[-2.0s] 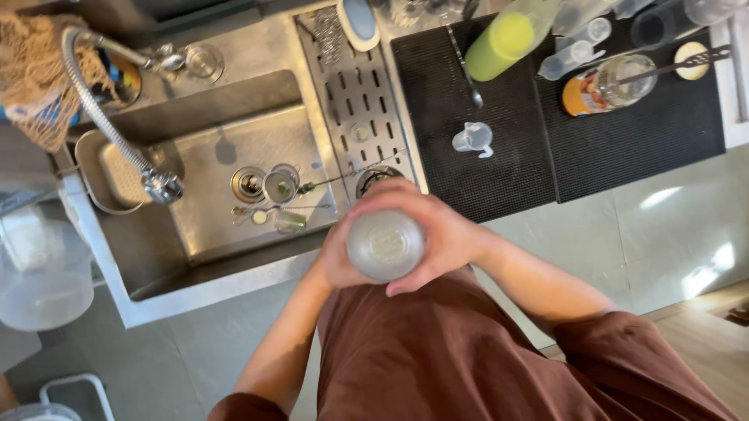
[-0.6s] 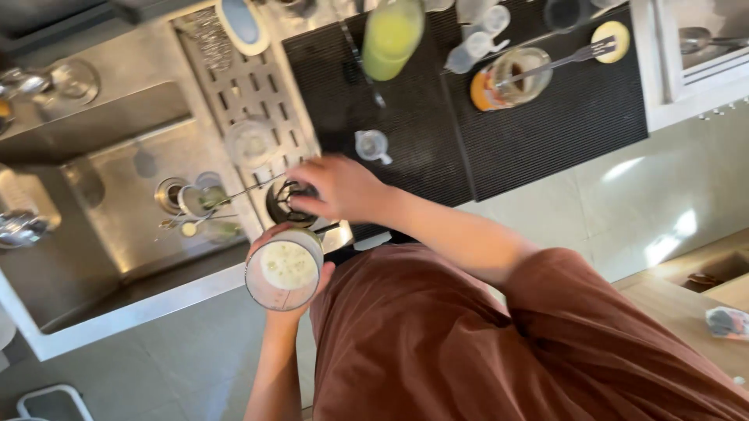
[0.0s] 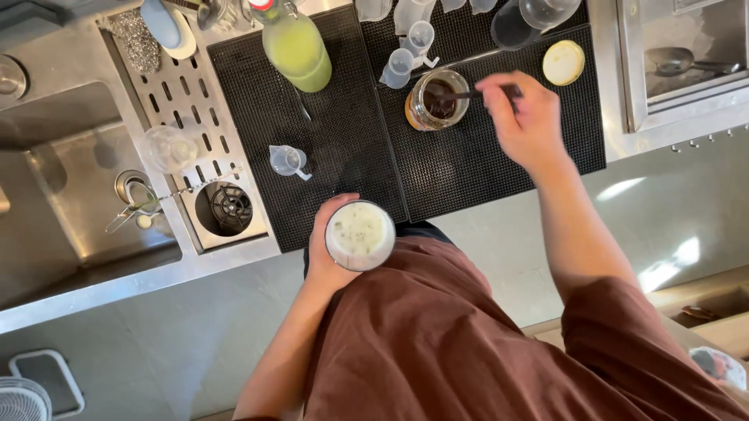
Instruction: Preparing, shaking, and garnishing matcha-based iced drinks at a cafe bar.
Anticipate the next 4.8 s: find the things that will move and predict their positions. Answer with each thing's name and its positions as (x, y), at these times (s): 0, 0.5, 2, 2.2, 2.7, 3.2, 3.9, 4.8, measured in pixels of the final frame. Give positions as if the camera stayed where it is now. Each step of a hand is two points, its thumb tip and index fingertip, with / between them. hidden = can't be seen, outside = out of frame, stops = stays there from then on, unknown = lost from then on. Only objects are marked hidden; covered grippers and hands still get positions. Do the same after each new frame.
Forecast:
translucent plastic shaker cup: (359, 235) (379, 181) (405, 135) (402, 136) (422, 135) (367, 198) (134, 307) (124, 242)
domed shaker strainer lid: (171, 149) (171, 149) (171, 149) (171, 149) (171, 149) (171, 149) (179, 142) outside
long dark spoon with fork end: (470, 95) (501, 98) (518, 193) (511, 187) (512, 116) (474, 102) stops
left hand: (388, 254)/(345, 199) (390, 209)/(356, 162) (418, 167)/(380, 115) (415, 169)/(376, 119) (424, 168)/(392, 119) (377, 226)/(343, 175) (169, 306)/(114, 291) (160, 250)/(97, 219)
right hand: (491, 84)/(481, 86) (553, 89)/(534, 93) (555, 266)/(560, 239) (561, 233)/(557, 221) (572, 117)/(558, 122) (512, 108)/(530, 89) (183, 170)/(207, 112) (70, 260)/(32, 241)

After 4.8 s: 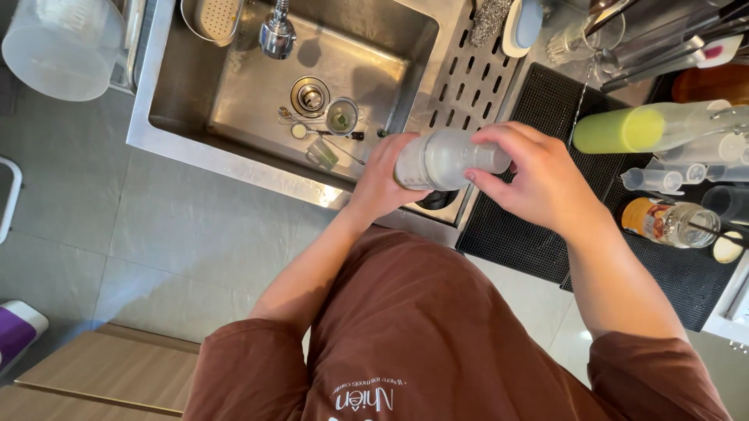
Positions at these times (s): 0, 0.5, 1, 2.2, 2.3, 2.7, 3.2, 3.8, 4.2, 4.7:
translucent plastic shaker cup: (413, 165) (433, 161) (457, 156) (482, 161) (490, 145) (486, 140) (423, 191) (422, 167) (419, 160) (485, 142)
domed shaker strainer lid: (451, 158) (471, 145) (491, 124) (544, 84) (530, 82) (539, 76) (451, 120) (400, 148) (399, 145) (415, 158)
small translucent shaker cap: (489, 157) (493, 138) (517, 99) (573, 53) (571, 53) (565, 50) (462, 88) (363, 122) (292, 104) (369, 166)
left hand: (432, 191)/(419, 134) (453, 193)/(437, 127) (470, 189)/(452, 124) (411, 393)/(384, 400) (403, 389)/(364, 386) (352, 184)/(339, 145) (414, 235)/(402, 156) (364, 162)/(373, 106) (314, 94)/(297, 87) (375, 193)/(363, 149)
right hand: (475, 174)/(475, 142) (452, 162)/(489, 104) (427, 156)/(548, 95) (524, 127)/(536, 61) (553, 101)/(538, 62) (532, 110)/(530, 64) (437, 182)/(491, 61) (399, 195)/(420, 115) (408, 182)/(420, 119) (462, 179)/(438, 124)

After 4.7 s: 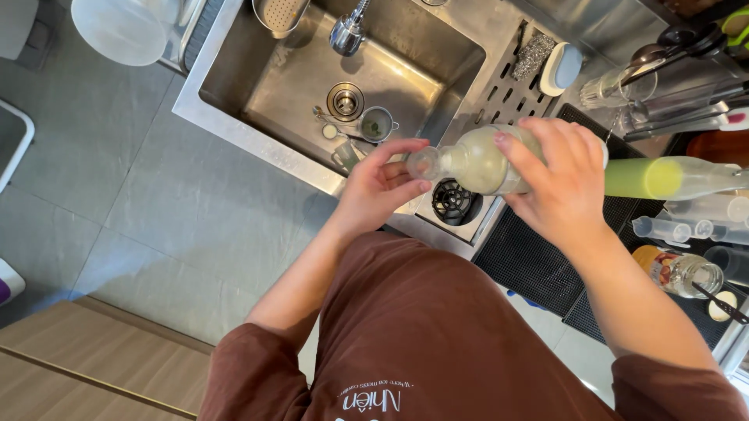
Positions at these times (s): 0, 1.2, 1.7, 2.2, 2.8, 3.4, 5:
translucent plastic shaker cup: (541, 157) (530, 213) (532, 228) (527, 235) (438, 190) (312, 225) (709, 315)
domed shaker strainer lid: (474, 160) (519, 195) (528, 214) (534, 225) (461, 163) (371, 139) hidden
small translucent shaker cap: (423, 164) hidden (376, 160) hidden hidden hidden hidden
left hand: (423, 190)/(419, 147) (552, 368)/(543, 324) (371, 175)/(384, 150) (369, 184)/(374, 181) (452, 229)/(426, 160) (342, 245)/(290, 197) unknown
right hand: (507, 190)/(502, 133) (489, 235)/(549, 164) (492, 247)/(553, 188) (487, 248)/(559, 199) (421, 221)/(476, 143) (354, 141)/(387, 135) (654, 327)/(728, 293)

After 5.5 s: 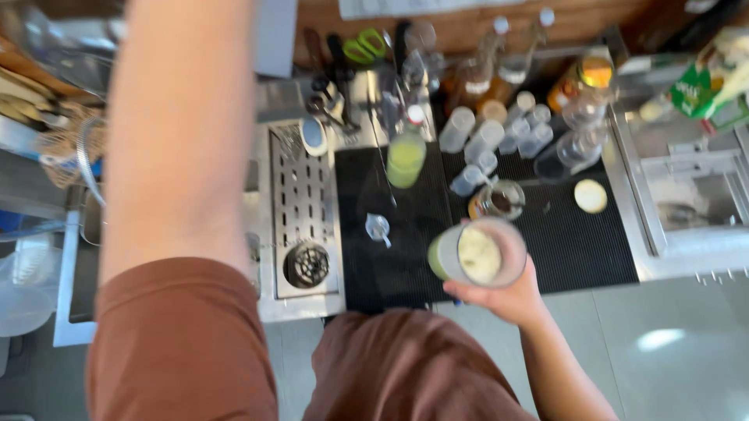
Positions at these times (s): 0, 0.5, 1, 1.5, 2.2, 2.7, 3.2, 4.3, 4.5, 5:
translucent plastic shaker cup: (477, 253) (513, 217) (576, 200) (517, 246) (480, 250) (491, 236) (472, 245) (460, 248) stops
ribbed drinking glass: hidden hidden (380, 255) (424, 283) (425, 274) (426, 268) stops
right hand: (442, 289)/(472, 227) (489, 260)/(505, 197) (576, 248)/(571, 176) (496, 287)/(503, 220) (477, 260)/(473, 218) (487, 252)/(470, 213) (473, 255)/(456, 220) (469, 249)/(443, 229) (472, 250)/(443, 228) (478, 251)/(445, 227)

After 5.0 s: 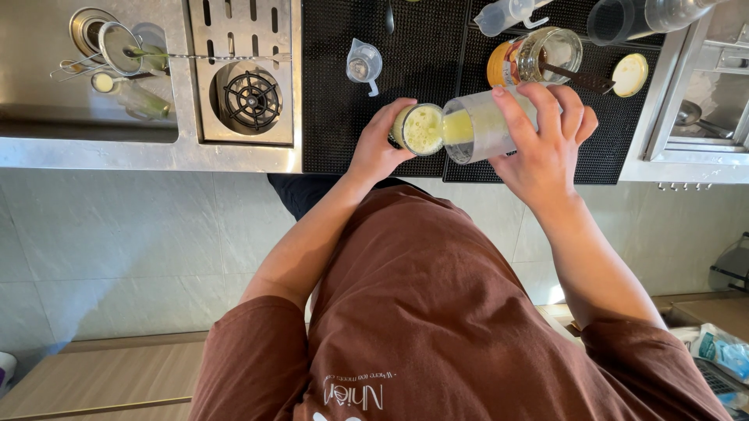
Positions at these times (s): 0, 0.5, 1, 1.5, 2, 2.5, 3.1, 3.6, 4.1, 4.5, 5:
translucent plastic shaker cup: (494, 123) (509, 131) (520, 154) (525, 139) (512, 139) (513, 111) (507, 120) (493, 114) (492, 116) (492, 120) (491, 124)
left hand: (422, 151)/(416, 100) (418, 153)/(403, 100) (384, 171)/(365, 123) (397, 166)/(375, 111) (422, 160)/(399, 99) (425, 157)/(407, 97) stops
right hand: (509, 130)/(489, 88) (475, 143)/(534, 86) (489, 172)/(534, 110) (496, 154)/(549, 95) (487, 156)/(530, 95) (476, 140)/(520, 71) (484, 130)/(533, 80) (498, 131)/(491, 88) (498, 135)/(485, 92) (496, 135)/(486, 96) (495, 146)/(490, 98)

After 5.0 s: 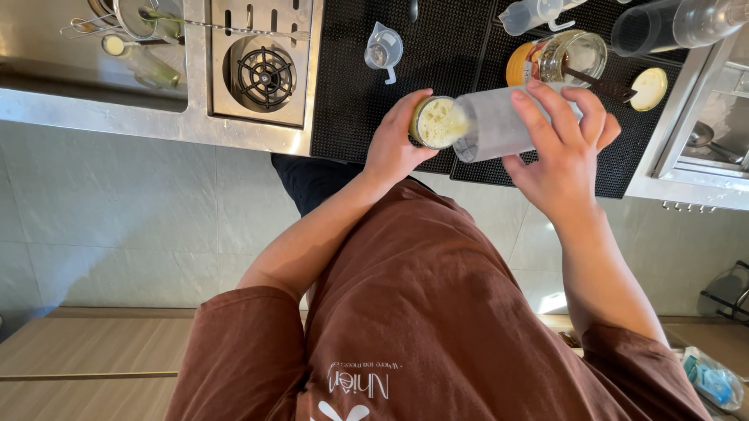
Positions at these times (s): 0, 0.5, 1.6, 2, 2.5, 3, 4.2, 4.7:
translucent plastic shaker cup: (510, 122) (485, 110) (466, 98) stops
ribbed drinking glass: (437, 123) (406, 134) (131, 9) (106, 9) (90, 16) (40, 33) (47, 42) (49, 39)
silver metal spoon: hidden hidden outside outside (243, 97) (188, 125) (64, 24) outside
left hand: (437, 149)/(427, 93) (416, 162)/(400, 101) (182, 45)/outside (143, 42)/outside (121, 57)/outside (81, 73)/outside (86, 81)/outside (86, 78)/outside
right hand: (511, 145)/(513, 95) (453, 138)/(506, 83) outside outside (249, 100)/(236, 71) (225, 171)/(156, 124) (50, 18)/(63, 26) outside

